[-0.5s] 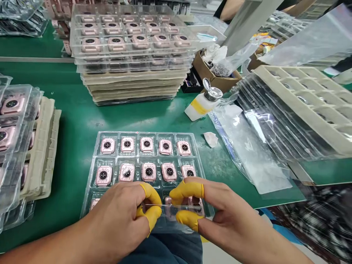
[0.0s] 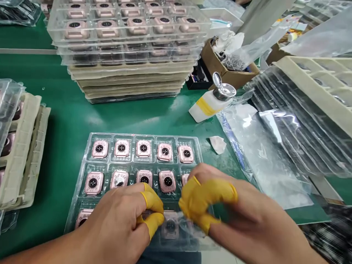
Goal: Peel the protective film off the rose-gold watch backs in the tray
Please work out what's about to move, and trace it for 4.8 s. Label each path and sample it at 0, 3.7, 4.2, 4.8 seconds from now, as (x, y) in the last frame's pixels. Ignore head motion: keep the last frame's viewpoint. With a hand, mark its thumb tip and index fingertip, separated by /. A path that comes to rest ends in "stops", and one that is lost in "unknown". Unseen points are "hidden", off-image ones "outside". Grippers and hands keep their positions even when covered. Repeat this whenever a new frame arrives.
clear plastic film sheet: (177, 226) hidden outside outside
right hand: (192, 202)/(194, 217) (208, 233)/(197, 218) (225, 248)/(216, 227) outside/(199, 248)

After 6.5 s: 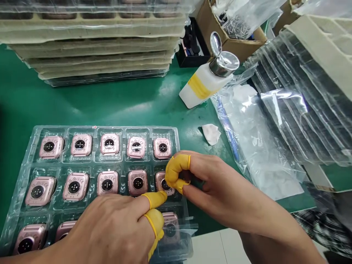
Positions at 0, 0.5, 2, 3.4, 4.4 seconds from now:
clear plastic film sheet: (176, 236) (177, 237) hidden (52, 256) (86, 232)
clear tray of rose-gold watch backs: (107, 186) (107, 186) (142, 194) (168, 206) (168, 206)
right hand: (181, 180)/(174, 187) (180, 181)/(173, 187) (200, 193)/(200, 189) (83, 224)/(59, 240) (114, 168)/(103, 177)

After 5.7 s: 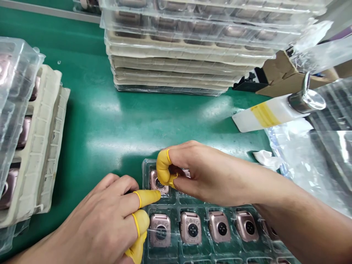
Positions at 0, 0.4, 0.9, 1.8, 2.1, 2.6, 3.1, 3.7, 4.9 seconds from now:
clear plastic film sheet: (159, 240) (162, 244) (162, 243) (162, 241) (160, 242) (158, 256) (165, 258) outside outside
left hand: (132, 229)/(141, 237) (143, 224)/(145, 240) (143, 221)/(147, 236) (144, 224)/(142, 234) (142, 227)/(143, 234) (131, 233)/(136, 247) outside/(163, 206) outside (151, 255)/(155, 256)
right hand: (175, 177)/(171, 188) (171, 177)/(171, 188) (175, 177)/(171, 187) (179, 169)/(180, 177) (166, 180)/(166, 181) (186, 204)/(175, 186) (191, 249)/outside outside outside/(184, 259)

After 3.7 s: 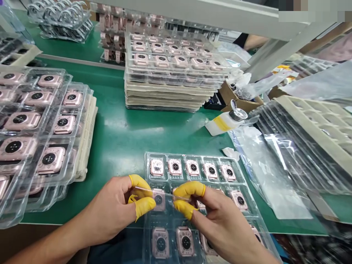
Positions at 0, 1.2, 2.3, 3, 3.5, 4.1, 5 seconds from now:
clear plastic film sheet: (163, 210) (165, 214) (178, 219) (187, 199) (188, 196) stops
left hand: (153, 203)/(149, 205) (153, 199)/(156, 202) (159, 204)/(161, 212) (166, 190)/(171, 196) (172, 185)/(171, 195) (175, 182)/(173, 192) (177, 184)/(172, 194)
right hand: (177, 197)/(176, 204) (179, 203)/(171, 191) (198, 176)/(198, 179) (190, 160)/(186, 163) (187, 160)/(183, 164) (185, 163)/(183, 165) (181, 162)/(182, 167)

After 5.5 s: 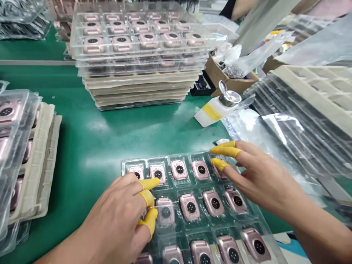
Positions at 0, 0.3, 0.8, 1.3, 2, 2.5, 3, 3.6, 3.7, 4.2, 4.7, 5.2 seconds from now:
clear plastic film sheet: (168, 222) (167, 241) (174, 257) (170, 239) (195, 225) (193, 218) (194, 219) (194, 218) (194, 219) (194, 222) (194, 224) (192, 231)
left hand: (147, 206)/(145, 223) (140, 217)/(138, 229) (168, 242)/(161, 240) (157, 225)/(158, 228) (174, 209)/(177, 217) (170, 209)/(177, 216) (177, 208)/(174, 210) (171, 207)/(178, 214) (171, 208)/(176, 214) (171, 213)/(176, 220) (169, 213)/(174, 220) (169, 214)/(172, 224)
right hand: (216, 161)/(211, 154) (230, 179)/(220, 171) (191, 240)/(171, 228) (190, 221)/(179, 225) (193, 175)/(188, 178) (189, 172)/(184, 178) (189, 171)/(187, 177) (187, 172)/(184, 178) (187, 173)/(185, 178) (195, 165)/(192, 170) (182, 169)/(187, 179) (179, 172)/(182, 177)

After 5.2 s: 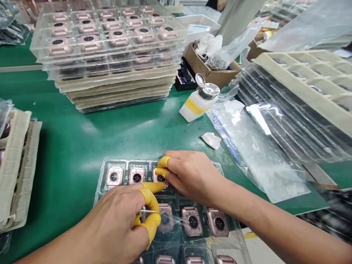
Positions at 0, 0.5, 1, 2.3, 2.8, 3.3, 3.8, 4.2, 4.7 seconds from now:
clear plastic film sheet: (169, 230) (170, 236) (186, 249) (210, 241) (209, 227) stops
left hand: (148, 214)/(151, 224) (150, 214)/(150, 225) (176, 234)/(170, 229) (186, 218)/(182, 227) (184, 211)/(184, 221) (184, 211)/(183, 221) (188, 213)/(187, 225) (181, 210)/(185, 223) (178, 210)/(190, 223)
right hand: (163, 170)/(167, 175) (176, 167)/(169, 172) (206, 238)/(201, 248) (208, 177)/(203, 180) (202, 173)/(194, 178) (202, 174)/(195, 179) (201, 175)/(194, 179) (201, 176)/(193, 179) (201, 166)/(197, 169)

